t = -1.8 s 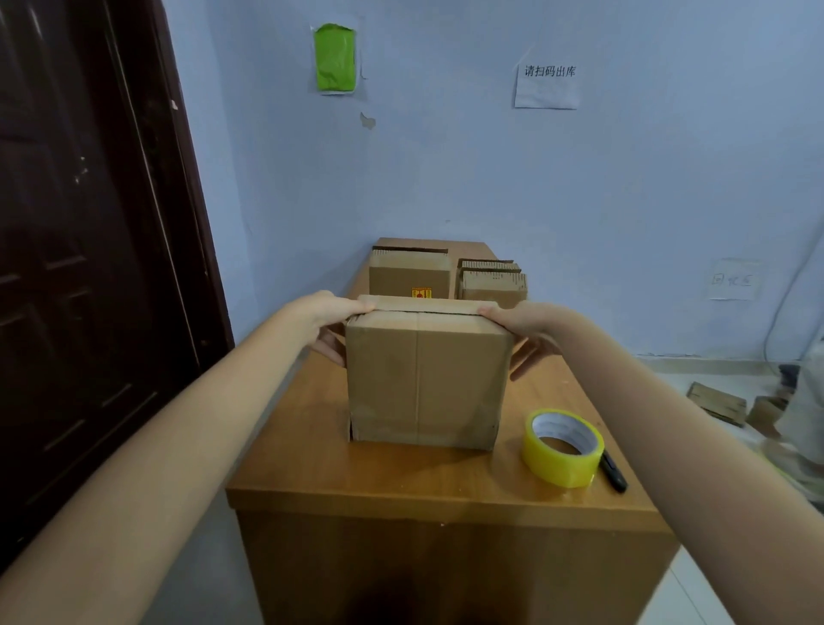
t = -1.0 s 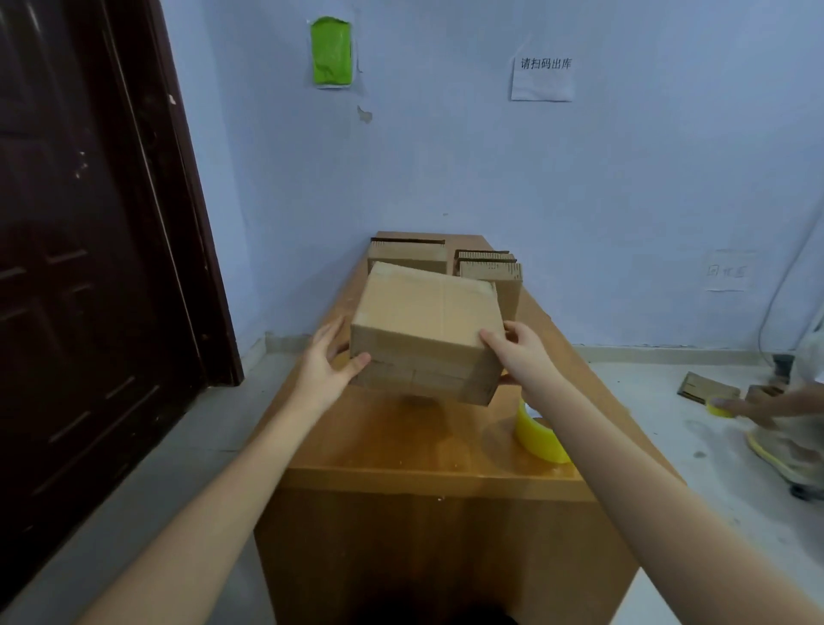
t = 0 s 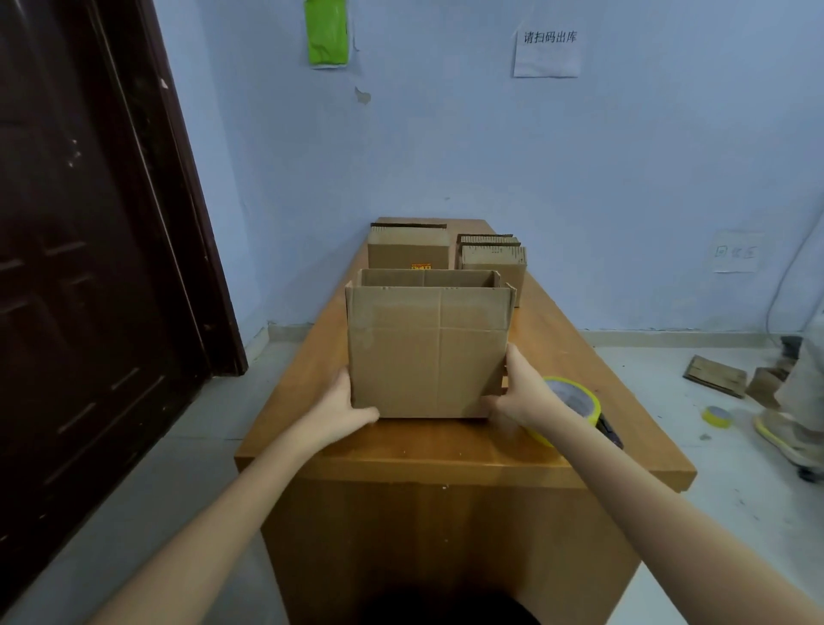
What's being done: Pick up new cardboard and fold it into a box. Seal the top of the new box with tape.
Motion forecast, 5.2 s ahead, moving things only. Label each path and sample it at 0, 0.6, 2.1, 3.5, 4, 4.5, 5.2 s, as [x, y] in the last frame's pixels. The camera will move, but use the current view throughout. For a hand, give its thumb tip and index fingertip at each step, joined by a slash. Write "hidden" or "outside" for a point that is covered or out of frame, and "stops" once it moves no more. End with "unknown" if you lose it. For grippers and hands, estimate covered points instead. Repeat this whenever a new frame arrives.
brown cardboard box: [429, 345] [427, 342] [424, 357] [425, 354] [426, 363] stops
yellow tape roll: [569, 406] [569, 406] [569, 406] [569, 406] [569, 406] [569, 406] [527, 268]
left hand: [381, 412]/[363, 360] [365, 284]/[356, 291] [387, 333]/[379, 301] [361, 327]/[356, 295] [355, 324]/[378, 311] stops
right hand: [477, 399]/[490, 346] [515, 332]/[498, 312] [467, 367]/[473, 318] [480, 328]/[496, 272] [488, 321]/[473, 311] [554, 415]/[559, 356] [555, 253]/[522, 252]

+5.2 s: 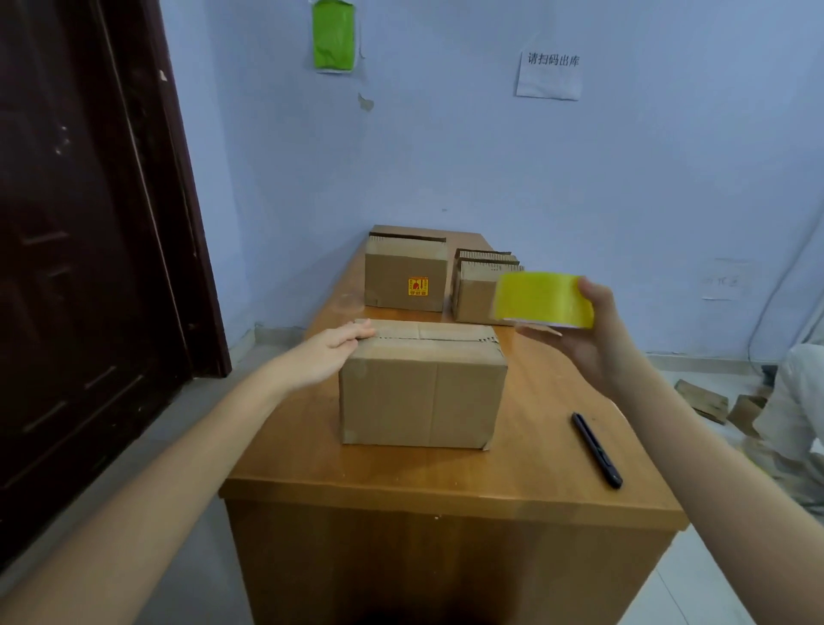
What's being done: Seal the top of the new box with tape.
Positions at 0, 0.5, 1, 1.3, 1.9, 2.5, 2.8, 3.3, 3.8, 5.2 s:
yellow tape roll: [545, 300] [411, 287] [413, 290] [411, 289] [410, 292] [406, 297] [396, 295] [395, 301] [391, 305] [387, 302]
left hand: [355, 338]/[378, 326] [356, 340]/[371, 329] [374, 281]/[389, 294] [375, 295]/[381, 297] [364, 315]/[378, 303] [364, 302]/[365, 306] [353, 294]/[355, 303] [318, 317]/[322, 324] [333, 338]/[330, 346] [403, 337]/[382, 328]
right hand: [571, 284]/[531, 278] [429, 257]/[404, 276] [432, 258]/[405, 277] [431, 257]/[403, 279] [429, 258]/[410, 276] [423, 267]/[406, 287] [390, 281]/[394, 294] [417, 308]/[416, 302] [406, 298]/[403, 289] [402, 304]/[413, 310]

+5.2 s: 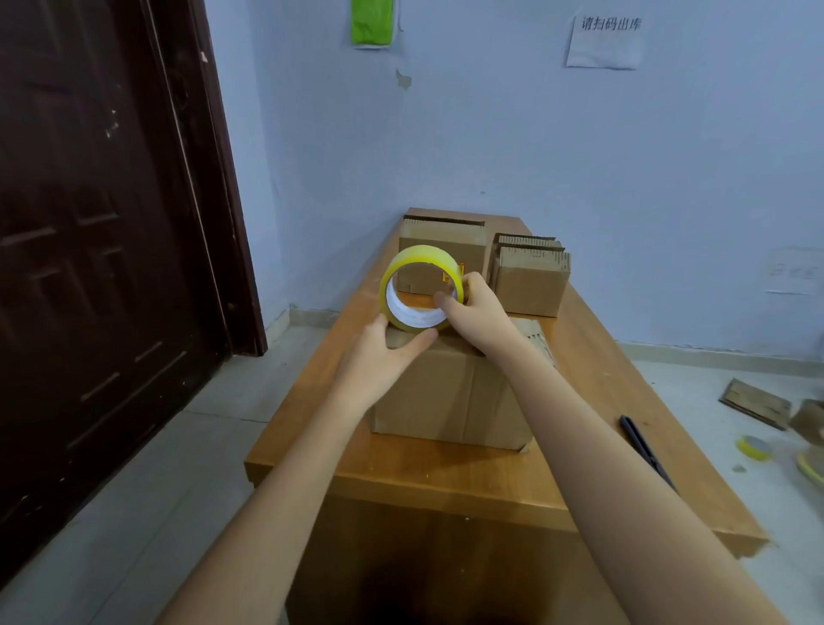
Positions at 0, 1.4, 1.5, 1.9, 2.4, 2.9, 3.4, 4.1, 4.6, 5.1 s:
brown cardboard box: [455, 384] [458, 386] [457, 386] [449, 387] [435, 383] [432, 382] [429, 379] [422, 376] stops
yellow tape roll: [421, 289] [483, 297] [477, 297] [465, 297] [453, 293] [458, 293] [495, 300] [487, 298] [499, 299] [490, 296]
left hand: [438, 327]/[415, 316] [423, 329]/[415, 301] [424, 330]/[418, 303] [406, 327]/[407, 304] [431, 330]/[405, 297] [430, 328]/[412, 302] [427, 331]/[410, 299] [466, 335]/[443, 302] [468, 337]/[451, 304] [465, 337]/[449, 307]
right hand: [437, 292]/[448, 298] [502, 291]/[495, 281] [499, 291]/[494, 282] [482, 289]/[484, 304] [473, 281]/[474, 291] [474, 304]/[476, 293] [513, 292]/[516, 293] [505, 291]/[513, 291] [522, 293]/[525, 279] [499, 312]/[505, 298]

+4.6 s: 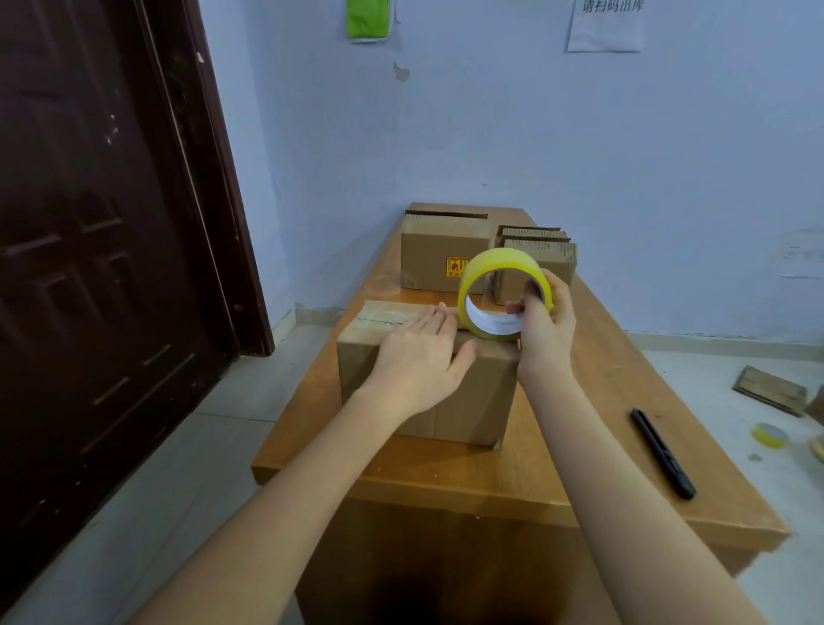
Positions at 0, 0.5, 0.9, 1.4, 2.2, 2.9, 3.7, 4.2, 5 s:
yellow tape roll: [503, 294] [496, 292] [524, 294] [514, 292] [546, 300] [554, 305] [564, 309] [616, 348] [608, 359]
left hand: [473, 334]/[454, 300] [470, 334]/[453, 303] [482, 334]/[469, 298] [491, 337]/[472, 307] [496, 335]/[500, 309] [496, 338]/[484, 308] [501, 341]/[489, 311] [498, 344]/[488, 309] [396, 313]/[328, 306]
right hand: [527, 287]/[530, 273] [504, 307]/[510, 293] [544, 293]/[539, 290] [499, 302]/[512, 304] [530, 319]/[546, 310] [542, 324]/[551, 311] [554, 326]/[559, 309] [631, 350]/[630, 344] [620, 354]/[614, 350]

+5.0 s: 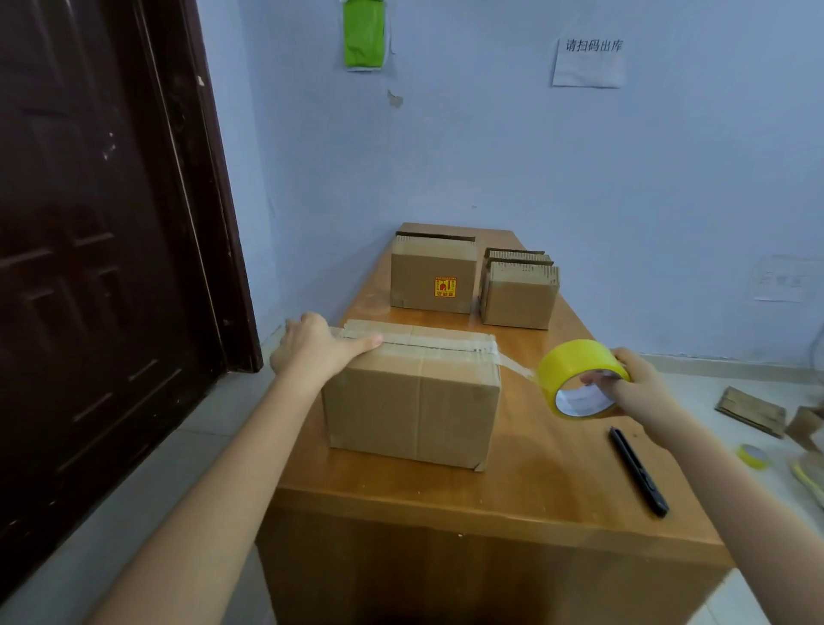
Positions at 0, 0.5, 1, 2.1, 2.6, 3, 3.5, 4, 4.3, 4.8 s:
brown cardboard box: [412, 394] [420, 393] [423, 394] [452, 399] [451, 400] [452, 397] [448, 393] [437, 395] stops
yellow tape roll: [582, 379] [584, 386] [555, 404] [570, 410] stops
black utility knife: [637, 470] [637, 470] [637, 470] [637, 470] [637, 470] [637, 470] [638, 461] [639, 454] [657, 373] [585, 363]
left hand: [382, 333]/[317, 324] [344, 315]/[340, 333] [352, 336]/[354, 338] [362, 354]/[367, 337] [392, 353]/[376, 329] [394, 351]/[377, 328] [492, 350]/[496, 329] [493, 346]/[518, 336] [524, 348]/[526, 342] [532, 357]/[520, 353]
right hand: [597, 374]/[591, 371] [602, 382]/[596, 381] [564, 408]/[578, 410] [415, 348]/[419, 325] [413, 350]/[417, 325] [413, 348]/[417, 322] [592, 330]/[573, 315] [640, 454]/[656, 467] [642, 384]/[646, 390] [566, 368]/[562, 367]

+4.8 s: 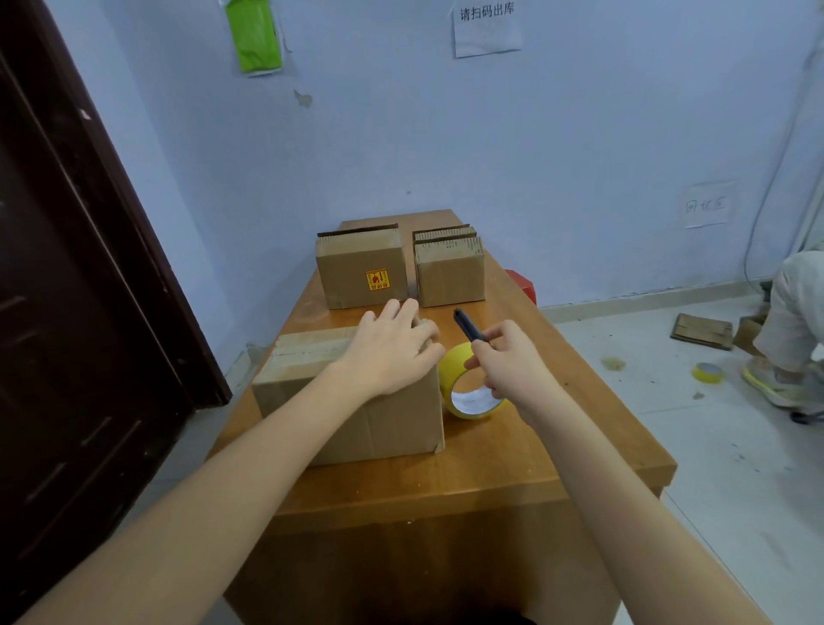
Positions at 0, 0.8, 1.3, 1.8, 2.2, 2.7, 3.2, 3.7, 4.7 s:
yellow tape roll: [470, 383] [470, 383] [470, 383] [470, 383] [470, 383] [470, 383] [467, 383] [486, 407] [545, 406]
black utility knife: [471, 330] [452, 343] [458, 371] [513, 348] [576, 360] [557, 392] [566, 416] stops
left hand: [440, 333]/[435, 331] [444, 394]/[425, 307] [446, 396]/[425, 307] [447, 396]/[424, 305] [447, 396]/[424, 307] [448, 394]/[426, 307] [448, 395]/[440, 303] [448, 396]/[438, 313] [462, 379]/[436, 318]
right hand: [475, 337]/[474, 336] [462, 344]/[466, 371] [469, 373]/[486, 409] [534, 352]/[519, 361] [574, 368]/[580, 368] [569, 402]/[578, 403] [446, 341]/[442, 338] [450, 358]/[462, 379] [493, 383]/[488, 385]

